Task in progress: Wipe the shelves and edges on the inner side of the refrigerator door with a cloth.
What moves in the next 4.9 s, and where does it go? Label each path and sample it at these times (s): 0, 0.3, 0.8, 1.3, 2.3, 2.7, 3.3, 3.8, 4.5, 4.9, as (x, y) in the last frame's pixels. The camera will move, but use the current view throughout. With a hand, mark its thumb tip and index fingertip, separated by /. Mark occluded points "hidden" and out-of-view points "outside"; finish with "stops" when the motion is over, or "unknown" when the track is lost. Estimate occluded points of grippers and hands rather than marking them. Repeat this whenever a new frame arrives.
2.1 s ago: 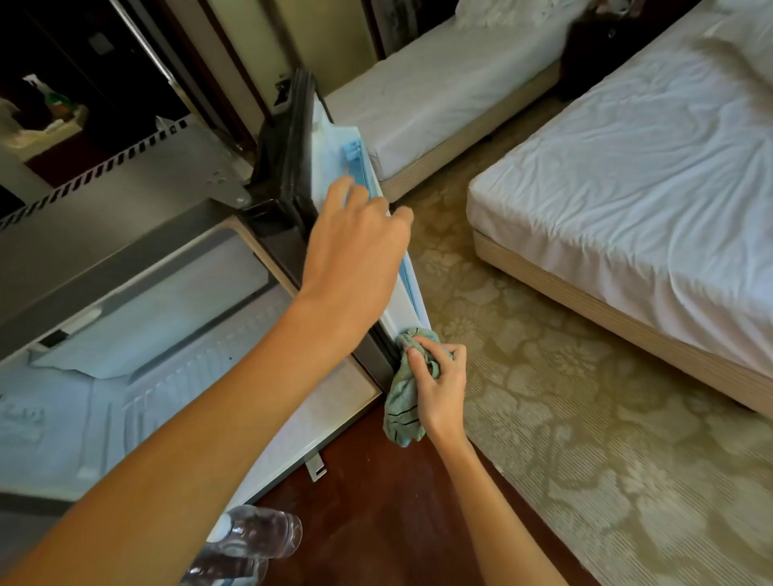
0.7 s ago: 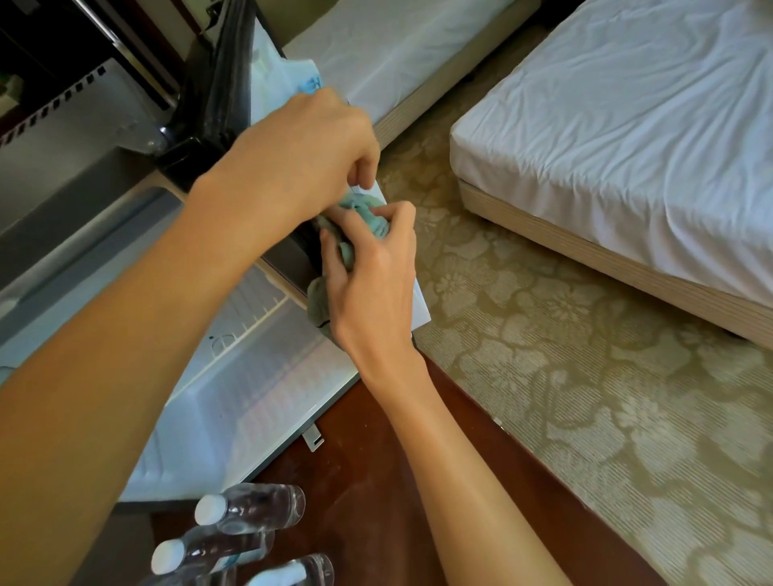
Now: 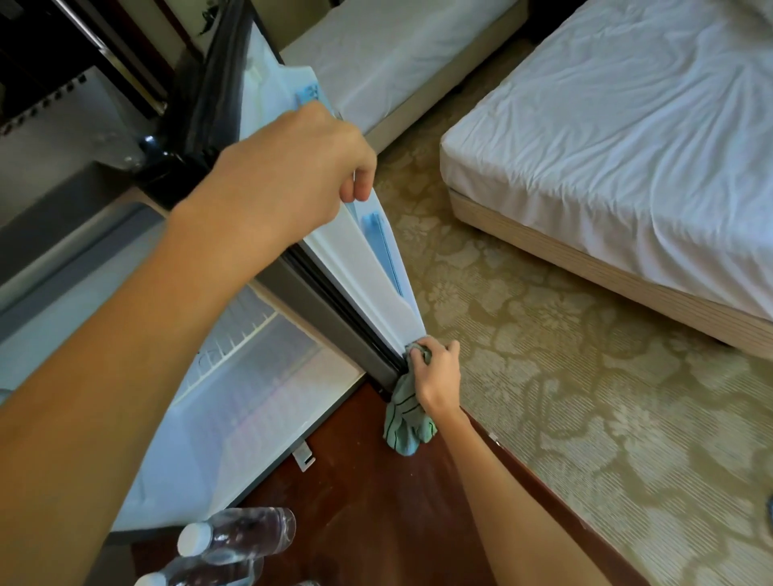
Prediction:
green cleaning cloth: (408, 405) (403, 401) (317, 275) (356, 303) (457, 320) (449, 202) (373, 140) (338, 69) (320, 106) (323, 110)
mini fridge door with blue shelves: (320, 205) (314, 200) (297, 189) (289, 188) (331, 171) (349, 144) (335, 134) (334, 143) (336, 132) (335, 113)
left hand: (329, 183)/(368, 193) (332, 175)/(367, 172) (328, 182)/(351, 160) (314, 173)/(355, 184) (343, 250)/(380, 229) (340, 201)/(333, 176) (324, 157)/(307, 170) (346, 177)/(319, 181) (342, 160)/(319, 172) (286, 129)/(247, 101)
right hand: (415, 349)/(408, 347) (411, 346)/(409, 344) (321, 232)/(324, 231) (349, 279)/(351, 265) (433, 291)/(423, 283) (423, 188)/(408, 180) (352, 134)/(334, 123) (319, 53)/(301, 42) (297, 93)/(274, 70) (302, 105)/(267, 85)

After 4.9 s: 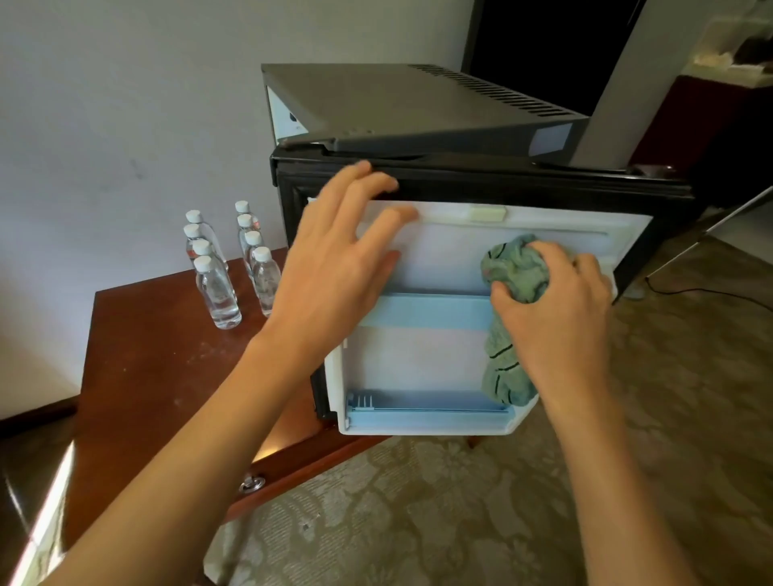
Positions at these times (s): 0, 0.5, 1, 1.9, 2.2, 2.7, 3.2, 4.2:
green cleaning cloth: (513, 308) (397, 283) (498, 300) (531, 301) (471, 306) (386, 308) (509, 314) (524, 316)
left hand: (387, 243)/(396, 206) (347, 219)/(352, 152) (335, 215)/(352, 153) (339, 217)/(351, 154) stops
right hand: (496, 279)/(529, 244) (378, 274)/(405, 234) (492, 266)/(516, 236) (540, 259)/(562, 249) (484, 261)/(511, 256) (383, 264)/(410, 236) (523, 255)/(561, 251) (529, 279)/(557, 266)

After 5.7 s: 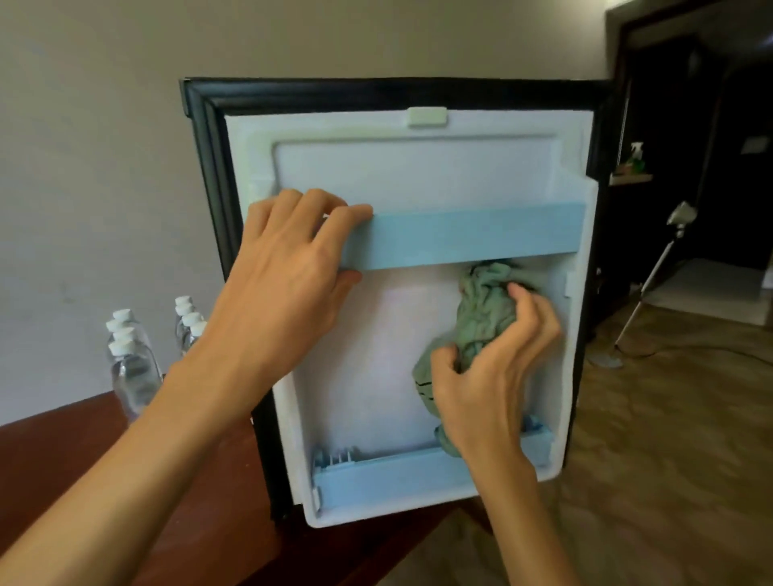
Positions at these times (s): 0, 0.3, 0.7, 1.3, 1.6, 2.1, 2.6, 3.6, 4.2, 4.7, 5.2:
green cleaning cloth: (475, 332) (460, 342) (435, 336) (485, 317) (396, 319) (402, 319) (486, 340) (378, 373) (404, 378) (358, 366) (368, 358)
mini fridge door with blue shelves: (417, 296) (424, 332) (425, 351) (418, 348) (415, 348) (418, 345) (413, 337) (413, 333) stops
left hand: (344, 271)/(351, 206) (341, 268)/(343, 197) (338, 263)/(342, 189) (352, 259)/(352, 187) (350, 260)/(352, 191) (353, 259)/(352, 189) (359, 251)/(353, 189) (352, 249)/(351, 187) (349, 247)/(353, 193) (351, 250)/(352, 189) (352, 252)/(353, 192)
right hand: (452, 347)/(507, 289) (439, 358)/(499, 303) (409, 346)/(461, 286) (479, 351)/(467, 285) (350, 356)/(351, 305) (380, 350)/(376, 296) (467, 353)/(504, 313) (394, 423)/(355, 384) (426, 413)/(390, 378) (374, 402)/(339, 373) (353, 374)/(329, 340)

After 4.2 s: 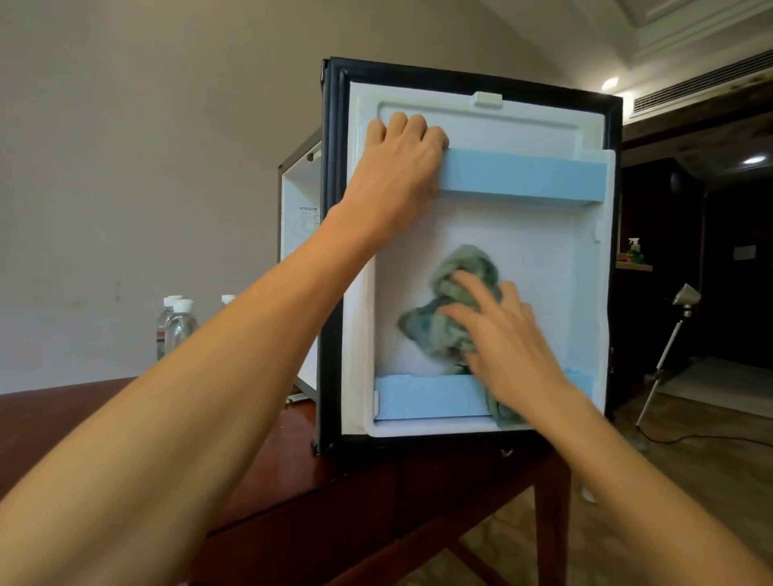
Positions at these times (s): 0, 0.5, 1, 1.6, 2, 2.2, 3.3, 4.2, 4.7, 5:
green cleaning cloth: (457, 312) (418, 293) (429, 284) (476, 251) (410, 313) (424, 327) (419, 281) (519, 313) (505, 264) (453, 259)
right hand: (475, 348)/(445, 309) (428, 332)/(401, 296) (413, 300)/(398, 263) (456, 268)/(463, 229) (447, 343)/(401, 327) (476, 338)/(420, 348) (412, 317)/(391, 283) (555, 352)/(508, 338) (494, 290)/(474, 254) (403, 279)/(422, 243)

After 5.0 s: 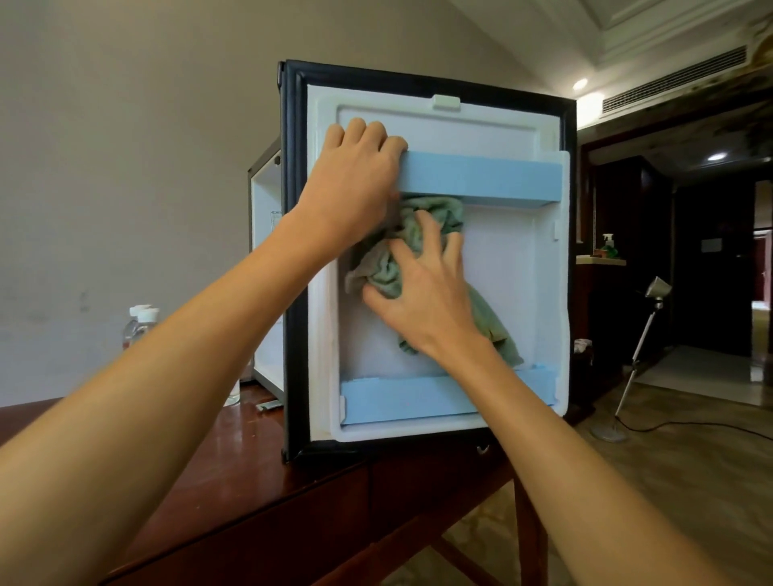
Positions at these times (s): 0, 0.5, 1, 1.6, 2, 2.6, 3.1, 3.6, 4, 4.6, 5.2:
green cleaning cloth: (417, 260) (470, 289) (393, 306) (463, 323) (481, 316) (504, 399) (473, 404) (498, 411) (401, 417) (433, 415) (530, 407)
mini fridge door with blue shelves: (435, 263) (433, 264) (432, 264) (431, 262) (434, 259) (430, 280) (426, 288) (426, 283) stops
left hand: (389, 182)/(390, 137) (385, 185)/(390, 137) (387, 182)/(391, 133) (385, 189)/(391, 138) (370, 382)/(375, 365) (344, 437)/(342, 368) (360, 433)/(346, 371) (359, 430)/(346, 367) (349, 404)/(353, 368) (347, 433)/(347, 373) (353, 432)/(384, 366)
right hand: (366, 282)/(386, 245) (471, 287)/(484, 235) (364, 306)/(356, 247) (496, 362)/(457, 313) (501, 350)/(492, 287) (479, 437)/(502, 374) (466, 427)/(474, 371) (493, 409)/(507, 365) (382, 434)/(375, 375) (422, 426)/(431, 368) (518, 415)/(535, 364)

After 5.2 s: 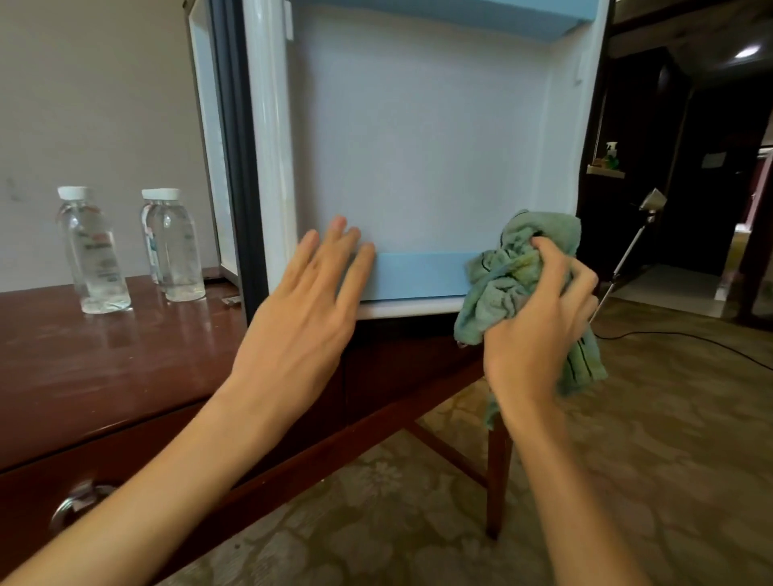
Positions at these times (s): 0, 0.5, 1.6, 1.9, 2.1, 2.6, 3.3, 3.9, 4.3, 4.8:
green cleaning cloth: (522, 290) (491, 294) (523, 290) (351, 298) (354, 295) (346, 300) (338, 313) (430, 263) (412, 331) (346, 306)
left hand: (319, 316)/(354, 239) (330, 312)/(331, 241) (316, 324)/(293, 243) (314, 272)/(292, 252) (292, 282)/(295, 249) (307, 264)/(302, 241) (303, 274)/(298, 247) (313, 291)/(291, 248) (320, 316)/(298, 243) (310, 278)/(304, 241)
right hand: (507, 299)/(533, 240) (492, 293)/(511, 237) (517, 295)/(545, 238) (344, 316)/(341, 246) (362, 322)/(344, 245) (346, 319)/(339, 242) (343, 333)/(333, 262) (438, 270)/(443, 206) (411, 340)/(425, 284) (350, 307)/(342, 244)

